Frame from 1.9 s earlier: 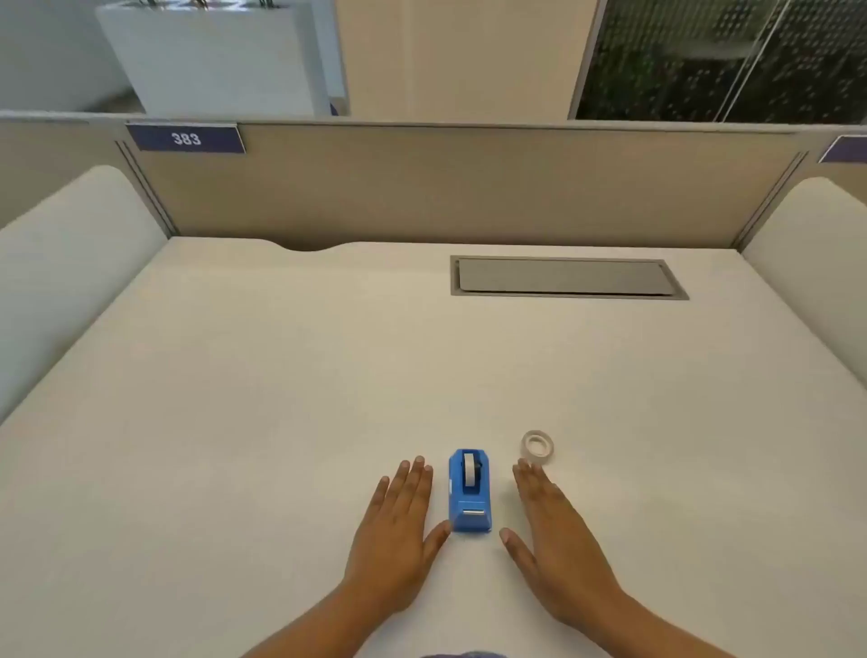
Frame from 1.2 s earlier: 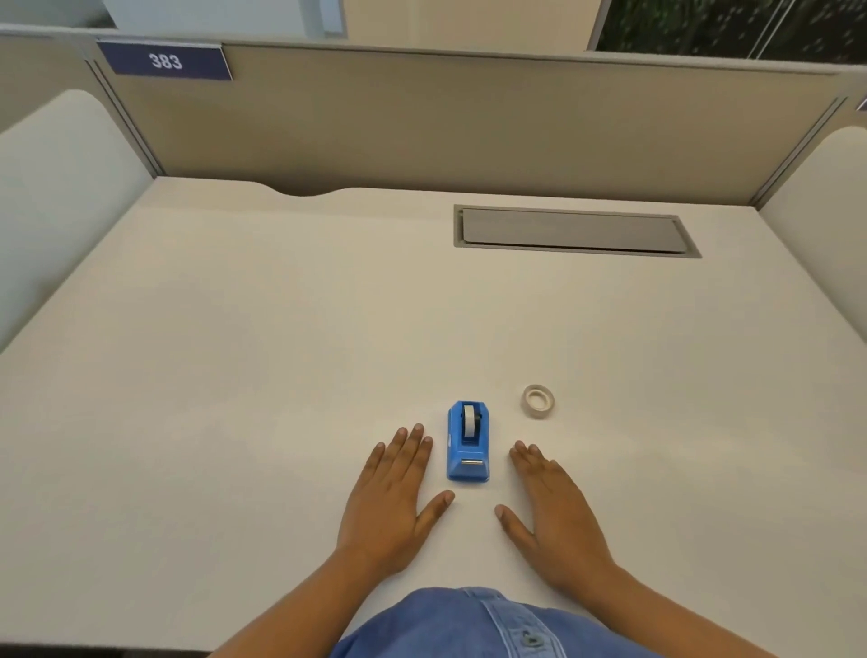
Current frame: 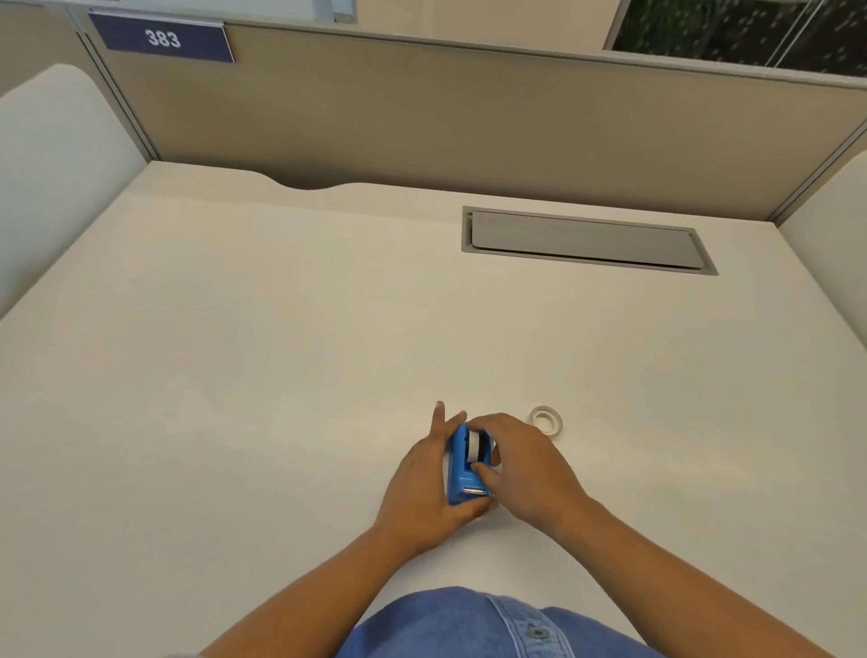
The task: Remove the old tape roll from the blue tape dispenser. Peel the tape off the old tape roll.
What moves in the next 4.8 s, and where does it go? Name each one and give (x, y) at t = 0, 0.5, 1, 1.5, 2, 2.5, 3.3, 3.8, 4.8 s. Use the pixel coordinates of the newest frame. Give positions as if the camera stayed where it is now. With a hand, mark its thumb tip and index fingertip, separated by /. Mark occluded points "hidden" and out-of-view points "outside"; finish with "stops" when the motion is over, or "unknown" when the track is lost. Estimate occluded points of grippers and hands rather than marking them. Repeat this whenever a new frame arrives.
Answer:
blue tape dispenser: (466, 468) (463, 469) (462, 466) (463, 467) (465, 465) (477, 451) stops
white tape roll: (474, 445) (472, 440) (479, 441) (478, 442) (487, 435) (509, 488) (538, 512) (525, 518) (511, 462)
black tape core: (484, 445) (482, 441) (484, 444) (485, 444) (481, 435) (497, 486) (530, 508) (519, 517) (512, 474)
left hand: (500, 499)/(452, 403) (498, 498)/(445, 404) (499, 496)/(442, 401) (499, 498)/(451, 407) (501, 501)/(457, 409) (512, 499)/(507, 472) (535, 521)/(524, 488) (521, 525)/(518, 490) (537, 486)/(513, 455)
right hand: (472, 463)/(465, 423) (470, 456)/(453, 424) (473, 456)/(464, 435) (469, 450)/(458, 432) (479, 444)/(467, 429) (498, 511)/(483, 482) (520, 553)/(517, 475) (508, 561)/(503, 481) (514, 507)/(510, 448)

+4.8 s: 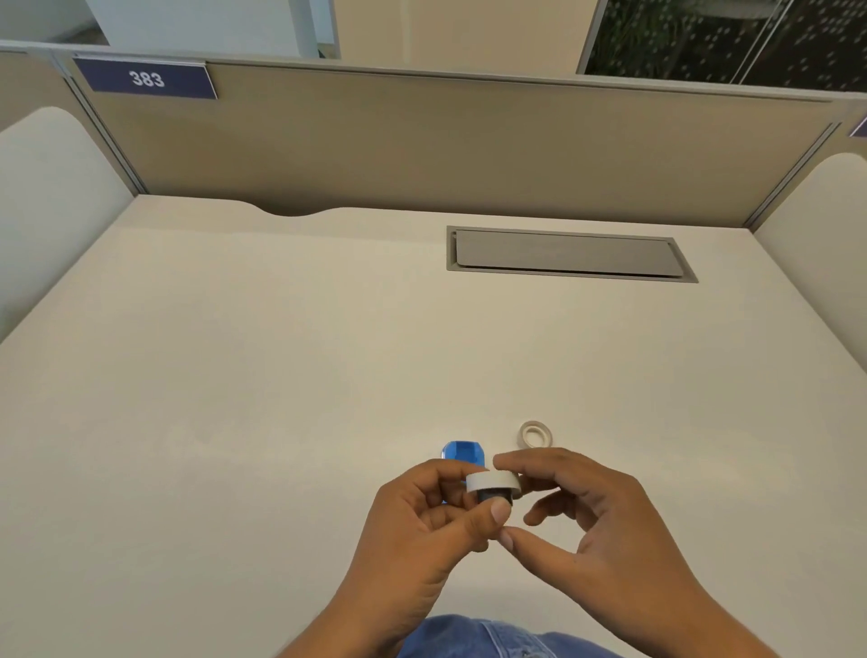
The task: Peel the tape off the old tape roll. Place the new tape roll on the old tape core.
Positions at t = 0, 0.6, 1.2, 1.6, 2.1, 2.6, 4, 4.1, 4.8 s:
white tape roll: (493, 483) (512, 513) (504, 508) (528, 463) (526, 473) (524, 471) (534, 496) stops
clear tape roll: (534, 436) (534, 436) (534, 436) (534, 436) (534, 436) (534, 436) (540, 491) (540, 506) (511, 529)
black tape core: (494, 495) (493, 499) (481, 489) (475, 471) (474, 458) (480, 454) (482, 511) (485, 513) (497, 530)
left hand: (519, 507)/(496, 476) (491, 492)/(492, 466) (503, 506)/(489, 472) (487, 478)/(475, 453) (484, 465)/(468, 442) (492, 457)/(474, 438) (485, 544)/(478, 487) (488, 547)/(480, 494) (512, 570)/(501, 523)
right hand: (498, 529)/(491, 469) (512, 509)/(490, 473) (494, 553)/(491, 477) (512, 491)/(525, 445) (515, 496)/(530, 456) (511, 486)/(535, 450) (538, 515)/(541, 469) (545, 544)/(542, 483) (525, 572)/(510, 493)

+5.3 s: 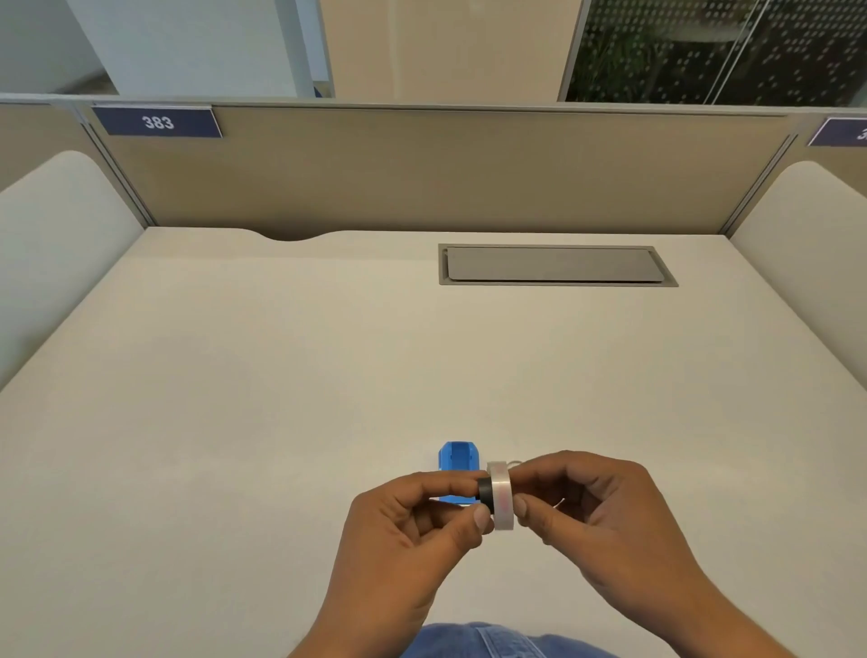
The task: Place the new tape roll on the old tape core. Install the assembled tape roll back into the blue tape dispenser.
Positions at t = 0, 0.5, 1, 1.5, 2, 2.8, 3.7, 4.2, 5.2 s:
blue tape dispenser: (458, 468) (458, 468) (458, 468) (458, 468) (458, 468) (456, 469) (458, 483) (457, 484) (461, 493)
clear tape roll: (501, 495) (493, 494) (474, 472) (467, 458) (461, 456) (460, 453) (462, 463) stops
black tape core: (486, 494) (481, 495) (486, 478) (463, 467) (468, 465) (455, 467) stops
left hand: (491, 521)/(487, 487) (477, 502)/(477, 486) (471, 477)/(471, 460) (454, 459)/(461, 445) (449, 459)/(443, 428) (468, 501)/(443, 430) (468, 513)/(451, 438) (465, 513)/(448, 433) (446, 444)/(459, 449)
right hand: (508, 504)/(500, 485) (492, 502)/(495, 486) (493, 484)/(488, 466) (481, 463)/(476, 451) (474, 459)/(472, 441) (461, 474)/(452, 427) (459, 474)/(453, 440) (461, 471)/(452, 444) (463, 469)/(455, 454)

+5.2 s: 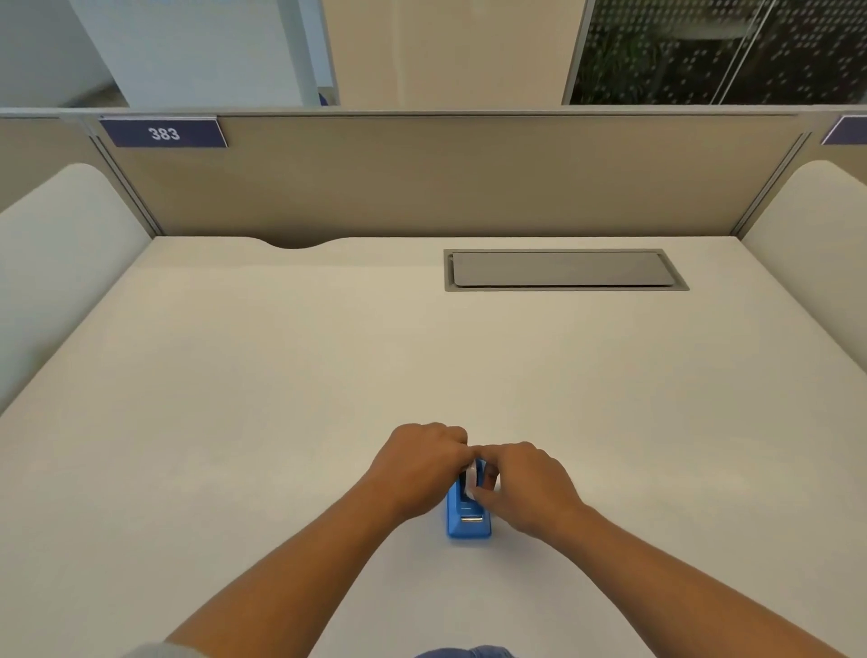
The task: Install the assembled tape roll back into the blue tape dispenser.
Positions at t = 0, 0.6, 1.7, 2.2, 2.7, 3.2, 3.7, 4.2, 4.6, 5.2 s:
left hand: (453, 456)/(466, 460) (464, 450)/(471, 452) (468, 540)/(458, 442) (466, 537)/(460, 456) (473, 531)/(461, 451) stops
right hand: (471, 481)/(462, 466) (468, 486)/(461, 458) (472, 472)/(471, 476) (479, 485)/(475, 492) (471, 500)/(469, 509) (476, 524)/(476, 528) (480, 560)/(486, 555) (482, 552)/(490, 549) (478, 547)/(489, 544) (495, 547)/(497, 526)

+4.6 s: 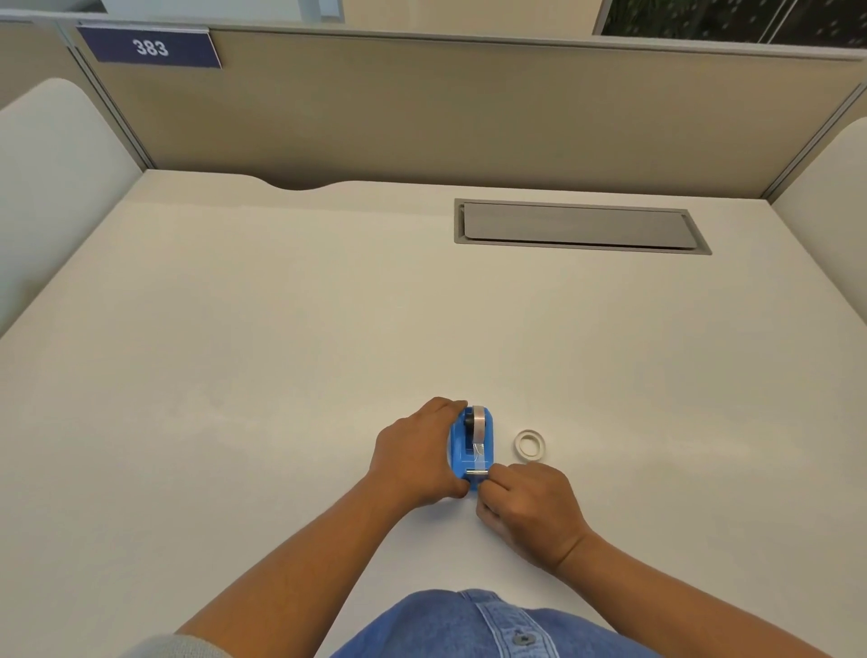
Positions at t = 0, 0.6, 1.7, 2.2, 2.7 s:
left hand: (476, 484)/(465, 401) (476, 487)/(465, 402) (477, 479)/(464, 397) (473, 491)/(453, 392) (426, 442)/(425, 404)
right hand: (478, 499)/(489, 497) (495, 500)/(498, 481) (470, 484)/(499, 478) (487, 498)/(495, 464) (511, 479)/(521, 433)

